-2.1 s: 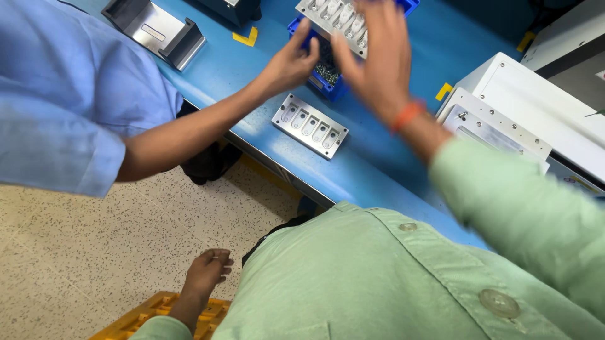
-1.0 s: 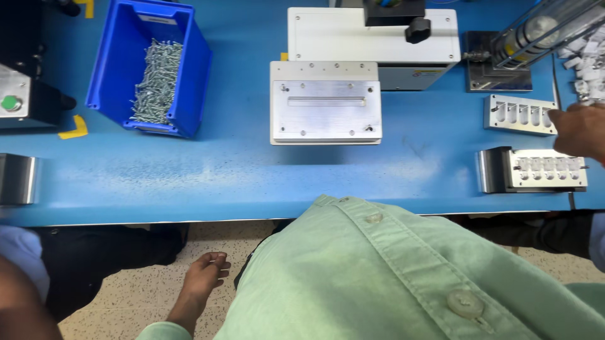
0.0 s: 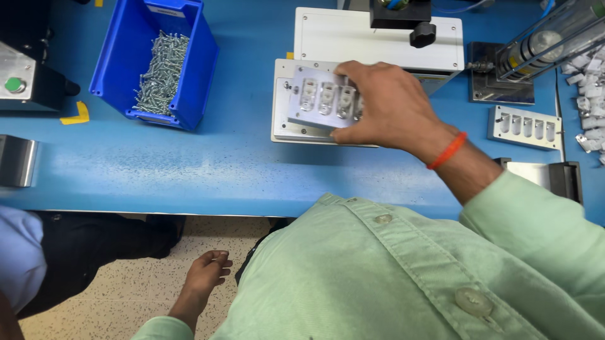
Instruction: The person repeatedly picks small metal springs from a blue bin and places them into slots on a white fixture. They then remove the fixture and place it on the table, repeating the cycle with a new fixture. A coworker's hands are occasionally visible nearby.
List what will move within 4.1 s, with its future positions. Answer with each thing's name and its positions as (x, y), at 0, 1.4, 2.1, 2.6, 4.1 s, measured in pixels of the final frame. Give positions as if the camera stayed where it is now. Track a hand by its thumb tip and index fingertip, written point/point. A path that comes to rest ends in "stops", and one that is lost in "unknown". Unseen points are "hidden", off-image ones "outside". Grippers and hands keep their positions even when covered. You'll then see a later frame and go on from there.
metal fixture loaded with white parts: (337, 99) (338, 86) stops
handful of small metal springs: hidden hidden (173, 68) (164, 77) (149, 64)
left hand: (224, 254)/(228, 256) (225, 244)/(229, 248) (179, 85)/(180, 67) (168, 70)/(162, 65) (148, 55)/(153, 52)

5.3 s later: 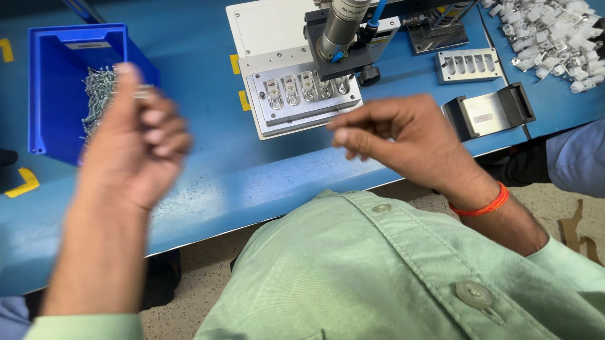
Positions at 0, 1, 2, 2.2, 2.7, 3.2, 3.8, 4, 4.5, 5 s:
handful of small metal springs: (143, 94) (348, 120) (366, 120) (386, 107) (305, 175) (314, 170) (360, 106) (362, 103) (351, 103) (313, 142)
left hand: (120, 72)/(141, 109) (341, 84)/(339, 134) (360, 98)/(368, 129) (386, 84)/(394, 120) (320, 162)/(315, 154) (325, 160)/(328, 146) (377, 104)/(391, 104) (384, 101)/(390, 103) (360, 91)/(376, 91) (328, 134)/(337, 132)
right hand: (347, 140)/(337, 130) (442, 43)/(438, 38) (402, 110)/(394, 94) (402, 108)/(396, 95) (402, 64)/(400, 56) (396, 68)/(399, 56) (397, 107)/(392, 84) (400, 108)/(395, 82) (433, 87)/(433, 75) (394, 79)/(389, 69)

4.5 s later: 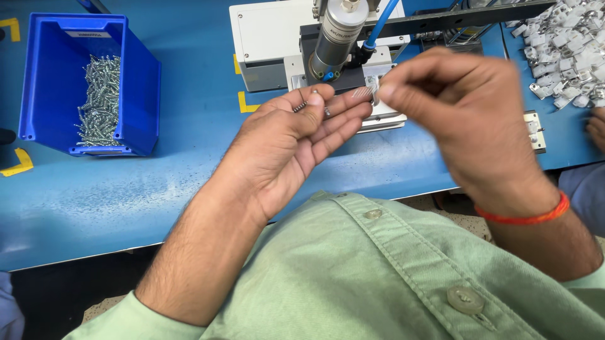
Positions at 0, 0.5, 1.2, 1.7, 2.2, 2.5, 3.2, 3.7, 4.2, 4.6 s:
metal fixture loaded with white parts: (359, 94) (359, 94) (359, 94) (359, 94) (359, 94) (359, 94) (359, 94) (253, 111) (69, 98) (58, 94)
handful of small metal springs: (310, 108) (276, 144) (303, 141) (225, 129) (210, 141) (241, 121) hidden hidden hidden hidden
left hand: (318, 96)/(337, 97) (290, 136)/(303, 135) (318, 136)/(331, 134) (225, 124)/(252, 121) (208, 139)/(219, 140) (232, 121)/(246, 128) (186, 125)/(197, 130) (190, 139)/(195, 138) (117, 105)/(125, 95) (55, 97)/(60, 88)
right hand: (386, 98)/(386, 85) (372, 86)/(367, 76) (332, 142)/(323, 123) (287, 87)/(287, 79) (259, 104)/(259, 97) (244, 124)/(235, 110) (247, 103)/(249, 97) (280, 143)/(264, 78) (149, 136)/(96, 39) (280, 151)/(269, 111)

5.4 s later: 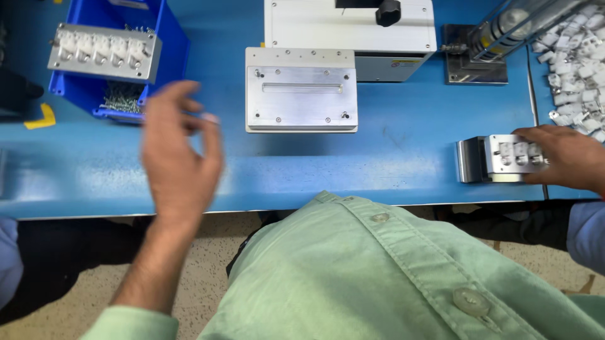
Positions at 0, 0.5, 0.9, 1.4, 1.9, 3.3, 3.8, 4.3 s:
metal fixture loaded with white parts: (525, 155) (322, 92) (295, 102) (302, 97) stops
empty five-slot metal fixture: hidden hidden hidden hidden (174, 166) (501, 100) stops
left hand: (200, 122)/(183, 93) (291, 170)/(275, 104) (292, 182)/(272, 119) (292, 187)/(286, 147) (209, 180)/(184, 169) (204, 172)/(201, 159) (145, 89)/(132, 67) (138, 74)/(136, 69)
right hand: (521, 179)/(515, 129) (324, 129)/(320, 62) (304, 140)/(300, 72) unknown

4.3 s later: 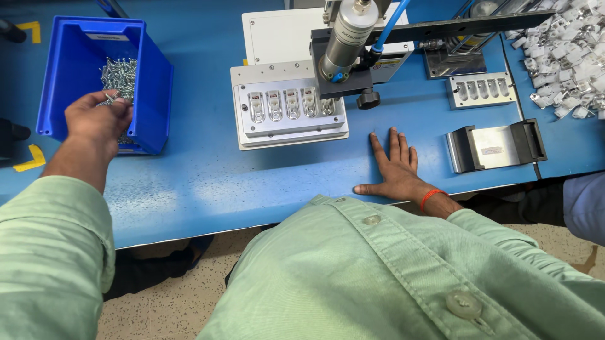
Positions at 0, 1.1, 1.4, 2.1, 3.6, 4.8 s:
handful of small metal springs: (113, 99) (76, 71) (106, 64) (281, 105) (305, 122) (314, 124)
left hand: (122, 101)/(119, 95) (86, 67)/(89, 65) (118, 66)/(118, 51) (275, 109)/(294, 97) (297, 119)/(314, 121) (305, 129)/(317, 130)
right hand: (357, 192)/(373, 137) (357, 190)/(373, 135) (374, 164)/(379, 144) (316, 107)/(316, 98) (325, 120)/(324, 109) (323, 126)/(316, 108)

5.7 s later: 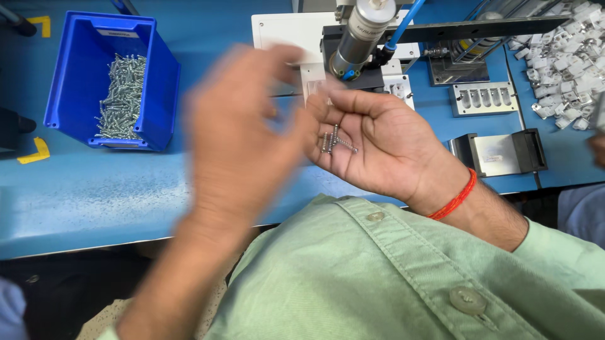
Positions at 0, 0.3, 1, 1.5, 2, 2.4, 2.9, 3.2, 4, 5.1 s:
handful of small metal springs: (336, 141) (376, 153) hidden hidden hidden (352, 92) (309, 106) (290, 128) (272, 137) (300, 138)
pinch of small metal springs: hidden hidden (134, 107) (112, 92) (100, 103) (252, 129) hidden hidden hidden hidden
single small metal spring: hidden hidden hidden hidden hidden hidden (316, 45) (365, 46) (340, 93) hidden
left hand: (299, 98)/(282, 75) (106, 79)/(103, 67) (132, 107)/(121, 103) (107, 91)/(107, 90) (89, 94)/(76, 94) (230, 101)/(241, 94) (283, 79)/(318, 68) (284, 104)/(302, 98) (277, 133)/(290, 122) (316, 133)/(326, 117)
right hand: (345, 96)/(321, 102) (350, 101)/(352, 115) (364, 86)/(372, 115) (361, 90)/(367, 118) (355, 98)/(355, 121) (361, 48)/(322, 43) (335, 34)/(318, 10) (355, 39)/(355, 43) (343, 89)/(347, 83) (317, 127)/(313, 124)

